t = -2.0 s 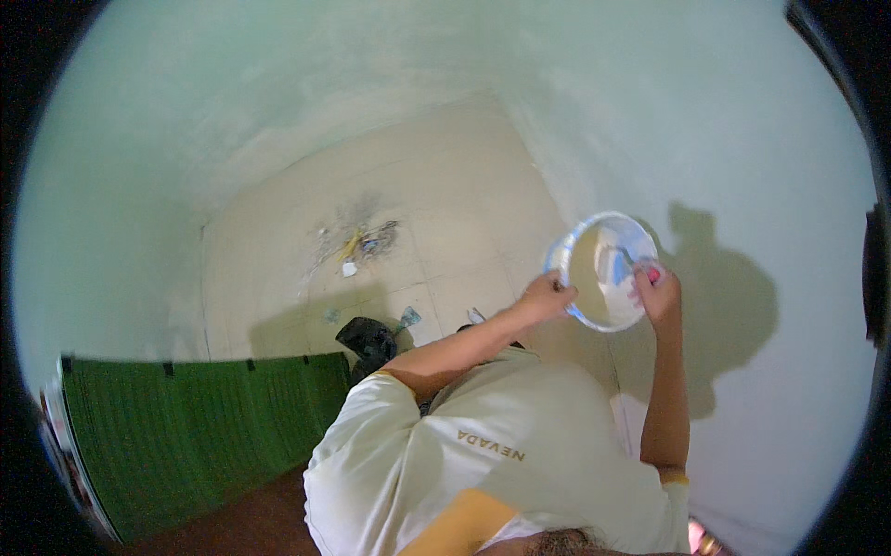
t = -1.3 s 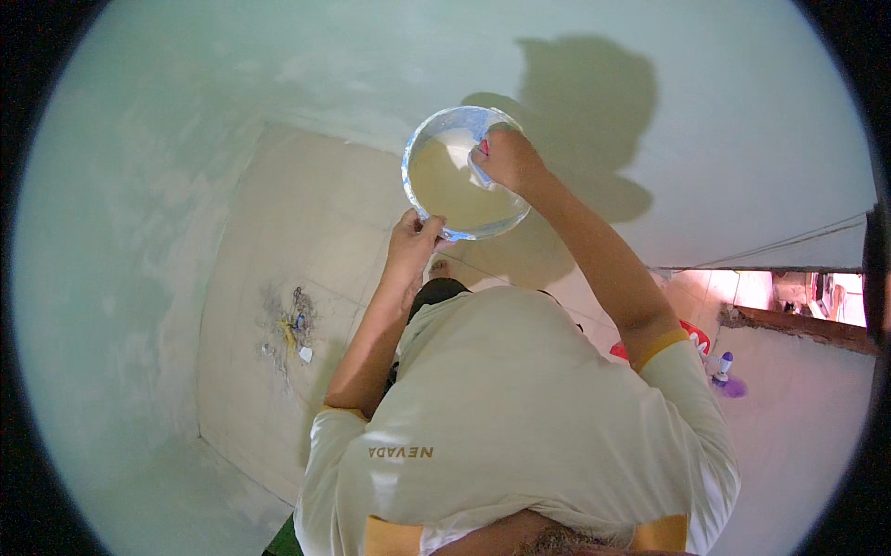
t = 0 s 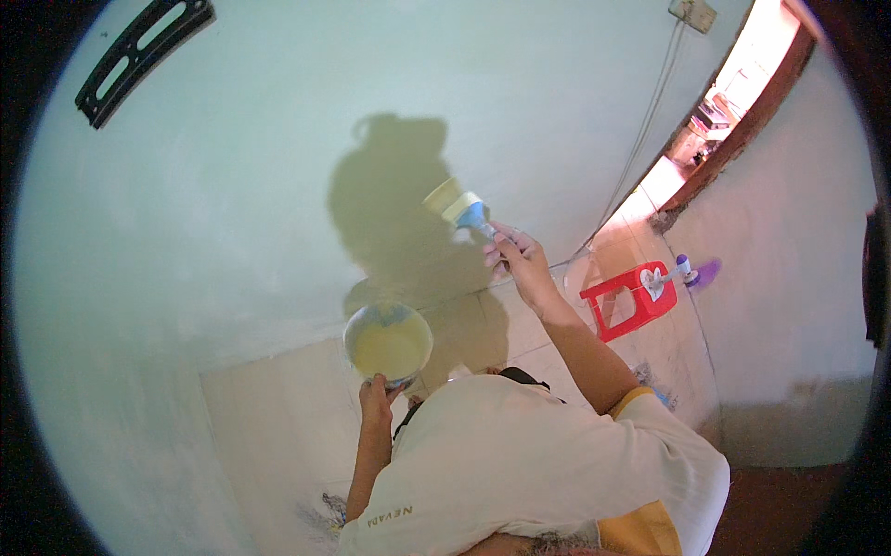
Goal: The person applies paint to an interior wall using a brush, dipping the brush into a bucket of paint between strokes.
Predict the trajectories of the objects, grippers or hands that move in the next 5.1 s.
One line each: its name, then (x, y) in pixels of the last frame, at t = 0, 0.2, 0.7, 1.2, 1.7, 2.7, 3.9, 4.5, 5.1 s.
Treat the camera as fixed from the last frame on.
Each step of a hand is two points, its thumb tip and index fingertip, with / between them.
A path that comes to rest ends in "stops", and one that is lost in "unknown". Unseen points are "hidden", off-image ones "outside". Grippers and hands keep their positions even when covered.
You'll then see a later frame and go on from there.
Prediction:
white and blue paint bucket: (388, 345) (378, 357) (355, 405) (355, 422) (350, 382) (384, 339) (396, 327) (391, 330) (393, 320)
blue-handled paintbrush: (466, 213) (492, 183) (514, 42) (489, 204) (514, 70) (495, 158) (493, 165) outside (528, 10)
left hand: (381, 374)/(382, 373) (371, 381)/(373, 380) (354, 416)/(358, 414) (346, 433)/(354, 428) (340, 398)/(345, 402) (363, 364)/(366, 369) (371, 349)/(375, 354) (368, 352)/(372, 357) (370, 339)/(373, 344)
right hand: (500, 236)/(491, 226) (511, 208)/(508, 199) (537, 71)/(535, 61) (502, 214)/(504, 209) (533, 108)/(534, 102) (507, 183)/(513, 177) (503, 174)/(504, 177) outside (561, 32)/(562, 23)

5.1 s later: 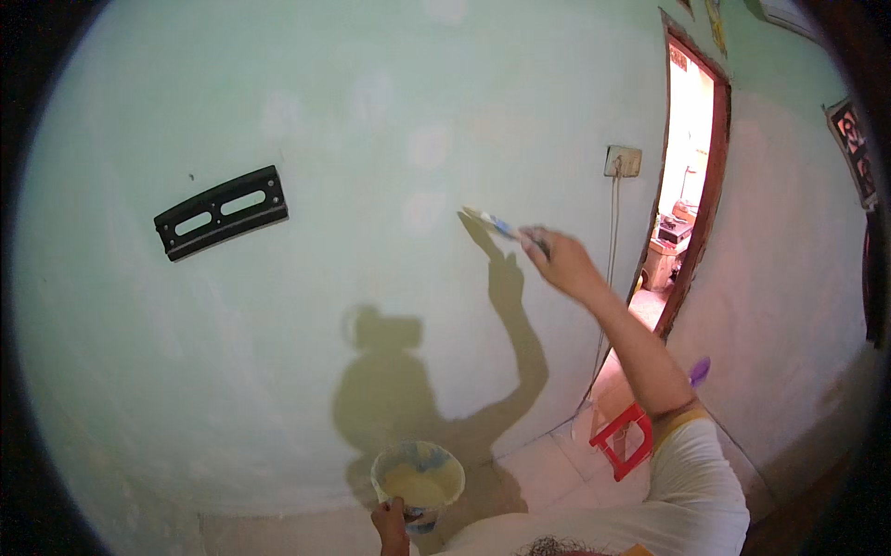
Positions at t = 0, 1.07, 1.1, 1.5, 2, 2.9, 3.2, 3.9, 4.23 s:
white and blue paint bucket: (418, 482) (412, 483) (412, 482) (410, 489) (406, 484) (420, 481) (426, 477) (432, 462) (436, 446)
blue-handled paintbrush: (500, 227) (491, 156) (488, 138) outside (499, 53) (497, 282) (494, 310) (486, 370) (451, 428)
left hand: (397, 498)/(399, 503) (394, 496)/(398, 503) (393, 496)/(397, 503) (396, 506)/(399, 512) (391, 501)/(395, 507) (401, 499)/(405, 503) (404, 497)/(407, 502) (411, 479)/(413, 486) (413, 468)/(414, 470)
right hand: (523, 240)/(524, 230) (513, 146)/(514, 140) (508, 128)/(511, 123) outside (519, 54)/(522, 51) (511, 285)/(516, 283) (519, 89)/(518, 81) (507, 385)/(501, 373) (471, 423)/(464, 419)

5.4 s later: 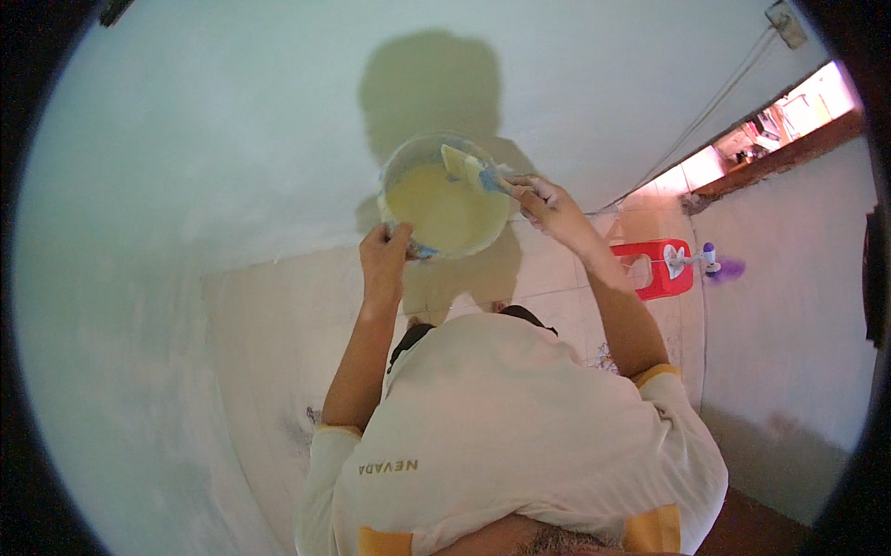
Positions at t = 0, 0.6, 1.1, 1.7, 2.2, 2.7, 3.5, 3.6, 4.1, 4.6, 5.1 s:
white and blue paint bucket: (445, 196) (397, 260) (394, 258) (397, 261) (401, 257) stops
blue-handled paintbrush: (482, 177) (545, 93) (546, 66) outside (537, 134) hidden outside hidden hidden hidden hidden
left hand: (408, 224)/(409, 231) (373, 279)/(377, 285) (371, 282)/(374, 287) (374, 279)/(376, 287) (377, 277)/(379, 286) (378, 275)/(381, 281) (380, 271)/(382, 278) (379, 271)/(382, 277) (382, 268)/(386, 275) (379, 261)/(384, 269) (382, 270)/(384, 273)
right hand: (519, 189)/(509, 183) (559, 112)/(563, 99) (548, 109)/(554, 83) (613, 7)/outside (541, 157)/(550, 142) unknown

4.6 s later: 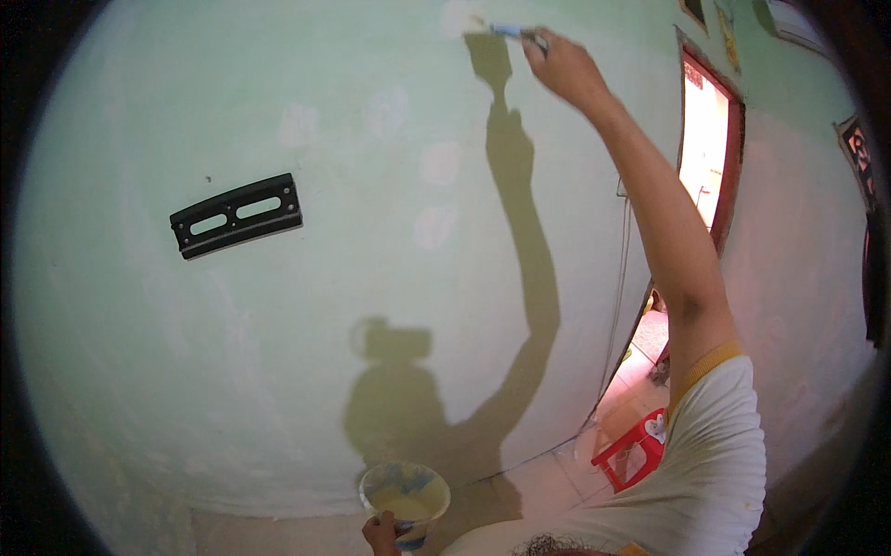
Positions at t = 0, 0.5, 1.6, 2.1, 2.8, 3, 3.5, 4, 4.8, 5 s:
white and blue paint bucket: (405, 502) (406, 505) (423, 496) (425, 500) (434, 499) (436, 494) (449, 475) (452, 473) (444, 469) (437, 477)
blue-handled paintbrush: (508, 31) (505, 156) (496, 337) (497, 357) (488, 424) (473, 450) (459, 461) (461, 460) (470, 453) (485, 425)
left hand: (387, 511)/(393, 518) (391, 518)/(393, 522) (403, 514)/(405, 520) (403, 516)/(404, 522) (414, 513)/(415, 519) (416, 508)/(416, 515) (422, 495)/(423, 498) (427, 493)/(427, 499) (422, 490)/(426, 494) (416, 497)/(418, 501)
right hand: (526, 43)/(529, 36) (516, 189)/(522, 170) (502, 368)/(505, 351) (503, 373)/(507, 362) (502, 441)/(509, 432) (496, 457)/(497, 452) (463, 462)/(472, 468) (465, 463)/(471, 463) (505, 456)/(498, 455) (512, 440)/(505, 434)

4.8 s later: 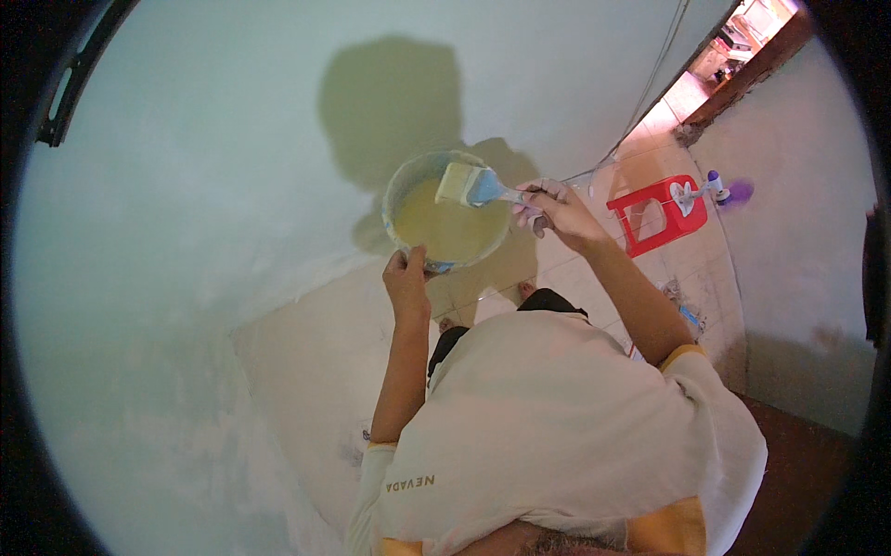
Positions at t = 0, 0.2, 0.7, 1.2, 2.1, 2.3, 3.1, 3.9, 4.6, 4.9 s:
white and blue paint bucket: (447, 211) (439, 222) (420, 256) (418, 272) (437, 283) (443, 280) (441, 269) (410, 265) (403, 274) (412, 262)
blue-handled paintbrush: (480, 188) (499, 148) (506, 88) (501, 113) (515, 130) (517, 152) (521, 89) outside (512, 106) outside
left hand: (420, 244)/(426, 249) (415, 255)/(419, 258) (403, 287)/(406, 289) (398, 306)/(400, 308) (421, 317)/(422, 320) (427, 316)/(428, 318) (425, 302)/(428, 305) (392, 294)/(394, 295) (383, 298)/(386, 300) (391, 286)/(394, 289)
right hand: (528, 194)/(518, 190) (537, 172)/(526, 162) (525, 101)/(522, 99) (519, 139)/(517, 136) (526, 150)/(527, 151) (524, 163)/(524, 168) (537, 115)/(534, 129) (547, 44)/(533, 57) (524, 118)/(516, 131) outside

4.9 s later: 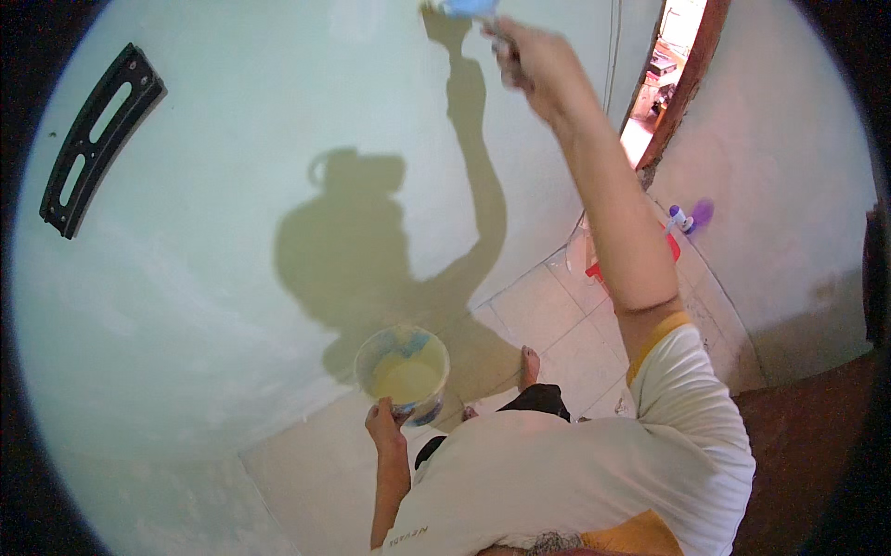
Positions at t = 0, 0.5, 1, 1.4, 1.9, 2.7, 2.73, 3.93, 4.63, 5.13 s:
white and blue paint bucket: (402, 373) (406, 363) (402, 370) (400, 364) (413, 368) (478, 366) (482, 365) (492, 355) stops
blue-handled paintbrush: (471, 8) (467, 179) (496, 155) (485, 64) (511, 282) (536, 323) (538, 323) (499, 348) stops
left hand: (386, 397)/(389, 400) (388, 387)/(391, 390) (384, 393)/(389, 395) (383, 389)/(387, 390) (395, 398)/(397, 399) (467, 386)/(468, 390) (469, 385)/(470, 389) (474, 362)/(475, 365) (424, 335)/(420, 330) (297, 285)/(275, 289)
right hand: (497, 26)/(480, 44) (481, 201)/(476, 216) (506, 158)/(508, 178) (511, 95)/(499, 109) (517, 287)/(514, 297) (549, 329)/(548, 336) (550, 330)/(549, 336) (504, 346)/(509, 345) (493, 352)/(494, 352) (498, 349)/(498, 349)

